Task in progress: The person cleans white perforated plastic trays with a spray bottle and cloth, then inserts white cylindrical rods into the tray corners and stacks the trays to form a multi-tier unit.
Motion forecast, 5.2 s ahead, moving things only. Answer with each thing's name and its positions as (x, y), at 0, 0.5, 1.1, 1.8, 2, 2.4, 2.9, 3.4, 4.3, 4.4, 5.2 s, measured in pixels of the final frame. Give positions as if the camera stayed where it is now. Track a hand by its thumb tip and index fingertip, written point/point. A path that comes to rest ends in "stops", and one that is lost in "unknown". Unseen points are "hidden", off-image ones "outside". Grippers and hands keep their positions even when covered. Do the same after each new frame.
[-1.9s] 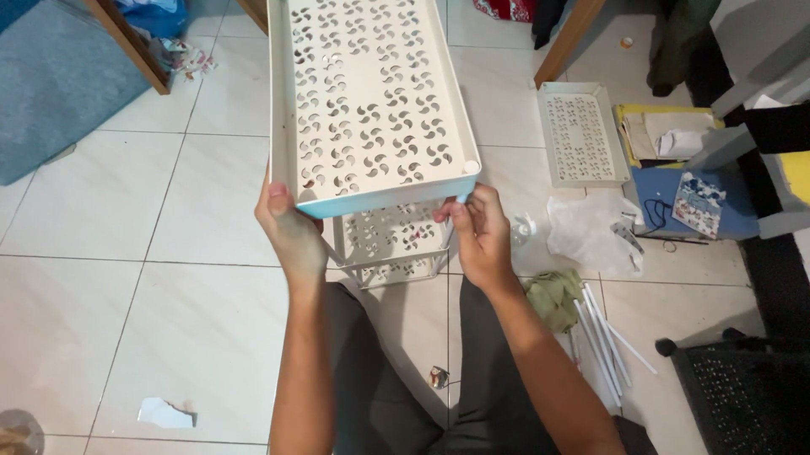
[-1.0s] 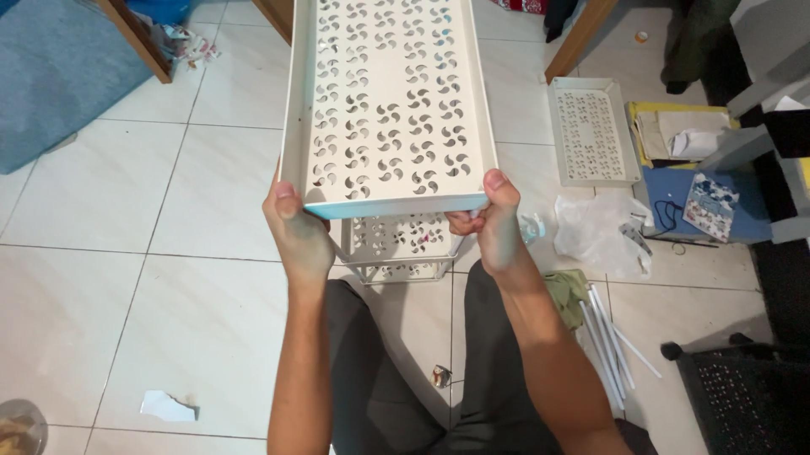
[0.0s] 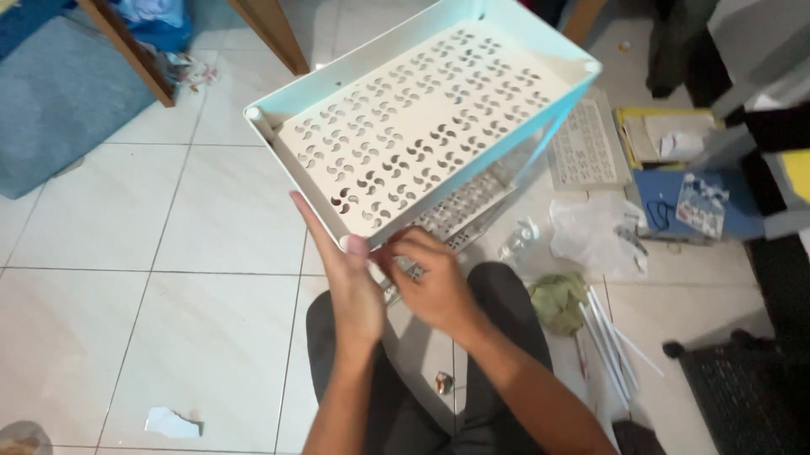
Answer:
white perforated plastic tray: (418, 120) (387, 89) (334, 91) (358, 96) (394, 91) (385, 109) (379, 106) (380, 85) (367, 96) (369, 92) (398, 69)
white tiered tray rack with rods: (462, 212) (407, 210) (313, 194) (430, 224) (416, 236) (415, 249) (407, 251) (407, 226) (438, 217) (446, 211) (472, 170)
white perforated plastic tray: (586, 143) (586, 143) (586, 143) (586, 143) (586, 143) (586, 143) (586, 143) (586, 143) (586, 143) (586, 143) (556, 167)
left hand: (345, 234)/(296, 198) (266, 167)/(220, 146) (409, 179)/(416, 165) (372, 174)/(358, 193) (322, 161)/(332, 154) (304, 205)/(310, 175) (342, 240)/(346, 213) (370, 226)/(345, 209) (366, 218)/(337, 217) (368, 216)/(338, 217) (406, 183)/(377, 185)
right hand: (394, 257)/(393, 251) (515, 164)/(500, 162) (457, 172)/(414, 195) (532, 133)/(497, 116) (530, 146)/(476, 182) (513, 165)/(473, 190) (522, 161)/(507, 143) (483, 181)/(494, 164) (576, 176)/(594, 159) (580, 182)/(597, 164) (521, 215)/(534, 208)

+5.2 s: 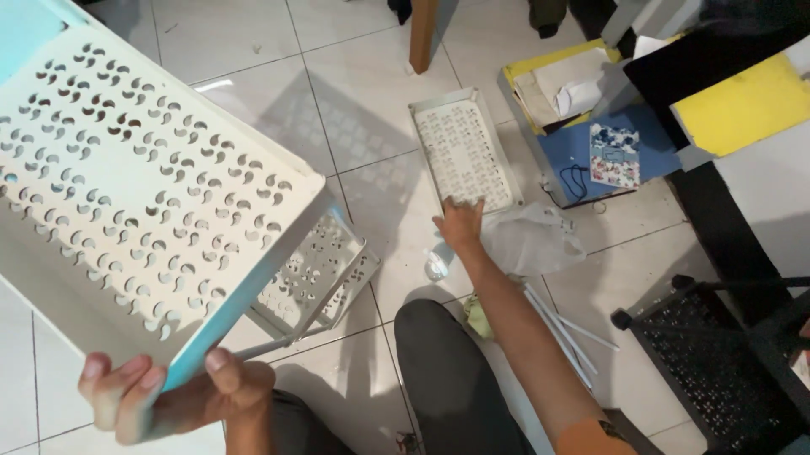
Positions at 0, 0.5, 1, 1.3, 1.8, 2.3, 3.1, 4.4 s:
white perforated plastic tray: (133, 196) (103, 262) (78, 274) (62, 254) (151, 190) (170, 230) (174, 228) (137, 277)
white tiered tray rack with rods: (308, 278) (313, 387) (274, 384) (261, 358) (245, 310) (251, 348) (283, 332) (269, 355)
white perforated plastic tray: (462, 152) (495, 140) (498, 134) (502, 150) (444, 205) (442, 262) stops
left hand: (206, 349)/(156, 377) (244, 419)/(210, 403) (229, 362)/(194, 346) (271, 320)/(236, 305) outside (24, 381)/(48, 350) (208, 397)/(165, 426) (164, 410)/(143, 393)
right hand: (440, 214)/(451, 202) (476, 263)/(485, 255) (502, 281)/(508, 274) (487, 230)/(494, 220) (459, 213)/(468, 197) (371, 277)/(365, 255) (202, 399)/(216, 359) (328, 316)/(324, 317)

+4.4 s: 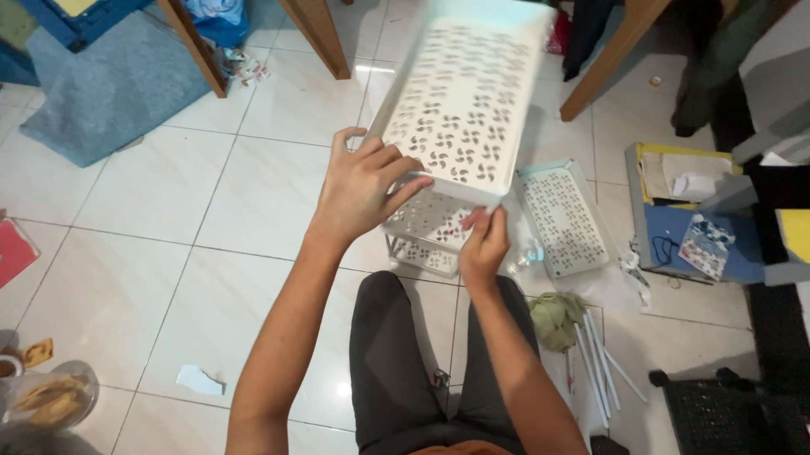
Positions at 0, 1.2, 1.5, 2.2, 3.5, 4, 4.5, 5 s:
white perforated plastic tray: (464, 101) (416, 95) (430, 92) (383, 106) (442, 87) (462, 110) (466, 116) (459, 124)
white tiered tray rack with rods: (430, 225) (437, 233) (435, 221) (354, 194) (442, 189) (385, 213) (490, 203) (477, 211)
left hand: (426, 184)/(413, 175) (468, 188)/(446, 184) (424, 196)/(407, 180) (472, 177)/(448, 193) (369, 183)/(367, 156) (478, 209)/(458, 212) (473, 204)/(452, 212) (437, 209)/(423, 188)
right hand: (485, 211)/(476, 215) (483, 193)/(481, 186) (500, 170)/(505, 161) (421, 206)/(442, 195) (525, 138)/(563, 109) (417, 229)/(448, 205) (431, 230)/(439, 239) (443, 239)/(455, 228)

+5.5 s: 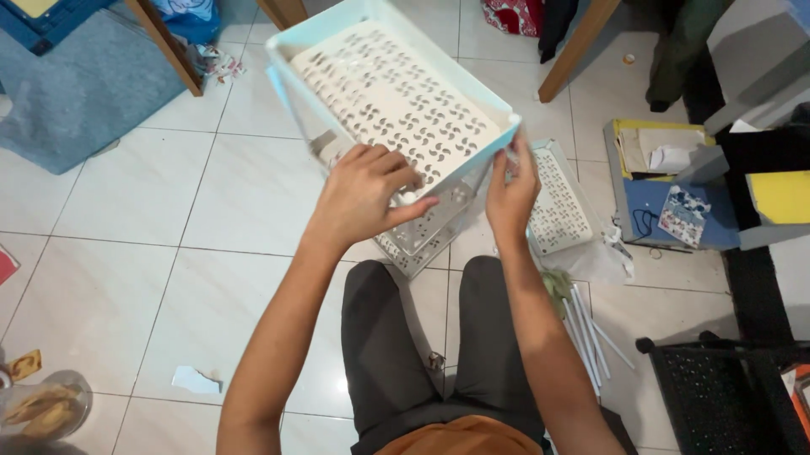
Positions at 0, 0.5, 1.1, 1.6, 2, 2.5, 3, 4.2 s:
white perforated plastic tray: (395, 101) (365, 96) (390, 91) (446, 99) (478, 132) (664, 206) (655, 260) (653, 274)
white tiered tray rack with rods: (430, 227) (333, 183) (337, 172) (443, 227) (386, 185) (417, 189) (399, 177) (388, 174)
white perforated plastic tray: (554, 202) (554, 202) (554, 202) (554, 202) (554, 202) (554, 202) (554, 202) (578, 145)
left hand: (431, 201)/(413, 189) (446, 176)/(422, 193) (441, 187)/(423, 195) (407, 208)/(379, 225) (459, 282)/(429, 285) (403, 235)/(422, 250) (381, 230)/(397, 253) (383, 223)/(393, 245)
right hand: (500, 161)/(513, 137) (387, 204)/(404, 190) (385, 224)/(383, 200) (425, 226)/(432, 204) (554, 252)/(550, 224) (667, 295)/(665, 287) (613, 316)/(634, 320) (585, 180)/(596, 174)

